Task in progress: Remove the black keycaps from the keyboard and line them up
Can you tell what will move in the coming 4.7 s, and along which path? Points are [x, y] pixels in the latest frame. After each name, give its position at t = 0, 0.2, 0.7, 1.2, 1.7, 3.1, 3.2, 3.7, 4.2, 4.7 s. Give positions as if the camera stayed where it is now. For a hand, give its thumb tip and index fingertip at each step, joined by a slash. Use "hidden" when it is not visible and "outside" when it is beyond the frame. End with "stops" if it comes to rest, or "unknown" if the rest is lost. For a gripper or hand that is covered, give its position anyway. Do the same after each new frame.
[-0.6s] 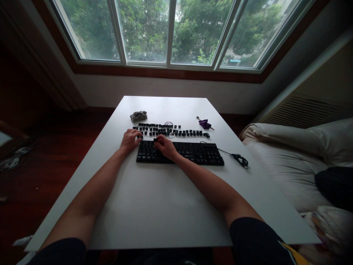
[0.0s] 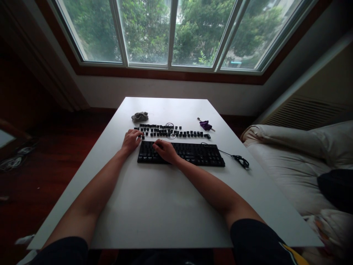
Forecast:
wire keycap puller: [159, 144] [159, 144] [160, 144] [165, 140] stops
black keycap: hidden hidden hidden hidden [158, 144] [156, 143] [156, 143] [147, 135] stops
left hand: [140, 138]/[144, 135] [140, 137]/[143, 134] [145, 140]/[147, 139] [154, 147]/[158, 145] [156, 146]/[158, 144] [153, 144]/[156, 144] [153, 143]/[156, 144] [147, 136]/[148, 135] stops
right hand: [154, 146]/[155, 148] [155, 145]/[156, 148] [157, 144]/[158, 147] [161, 139]/[161, 141] [161, 139]/[161, 142] [161, 141]/[161, 143] stops

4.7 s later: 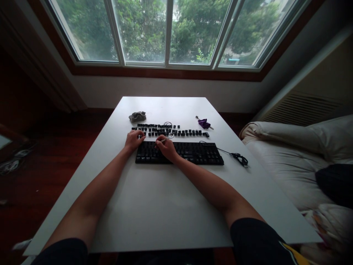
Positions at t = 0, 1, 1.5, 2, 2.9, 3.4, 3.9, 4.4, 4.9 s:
left hand: [145, 137]/[144, 137] [145, 136]/[146, 138] [144, 136]/[147, 138] [140, 136]/[143, 136] [140, 137]/[143, 136] [135, 135]/[139, 134] [136, 137]/[140, 133] [141, 139]/[147, 136] [142, 139]/[147, 136]

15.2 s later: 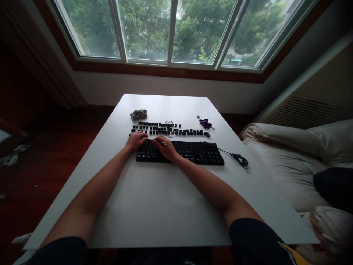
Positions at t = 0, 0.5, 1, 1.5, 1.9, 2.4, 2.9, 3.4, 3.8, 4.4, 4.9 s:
wire keycap puller: [163, 143] [163, 141] [164, 140] [165, 134] [162, 133] [159, 137] [156, 143] [160, 139] [161, 139] [163, 138] [166, 137]
left hand: [145, 138]/[148, 138] [145, 137]/[148, 138] [145, 139]/[149, 138] [143, 139]/[149, 138] [143, 139]/[148, 138] [144, 138]/[148, 138] [143, 139]/[148, 138] [150, 144]/[153, 145] [155, 151]/[156, 148] [156, 150]/[157, 148] [157, 149]/[159, 147]
right hand: [155, 141]/[154, 144] [156, 139]/[155, 142] [158, 140]/[157, 139] [160, 134]/[160, 133] [161, 133]/[162, 132] [156, 139]/[157, 141] [153, 145]/[154, 146] [158, 138]/[159, 142] [158, 139]/[159, 142] [162, 138]/[163, 142] [167, 134]/[167, 138]

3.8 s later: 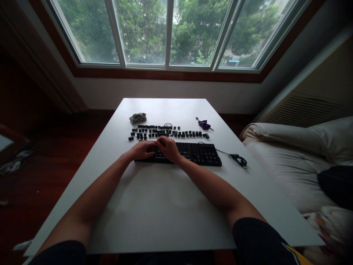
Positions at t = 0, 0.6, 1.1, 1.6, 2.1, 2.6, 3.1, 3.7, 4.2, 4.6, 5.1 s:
black keycap: hidden hidden [161, 146] [159, 143] [161, 144] [157, 144] [148, 138] stops
left hand: [154, 153]/[155, 150] [156, 152]/[156, 150] [156, 151]/[158, 150] [156, 148]/[158, 143] [158, 148]/[160, 143] [156, 149]/[158, 146] [148, 141]/[149, 139] [150, 139]/[150, 137] stops
right hand: [156, 142]/[157, 145] [160, 140]/[161, 145] [165, 136]/[165, 140] [165, 134]/[165, 137] [168, 131]/[168, 135] [167, 132]/[167, 136] [164, 136]/[164, 141] stops

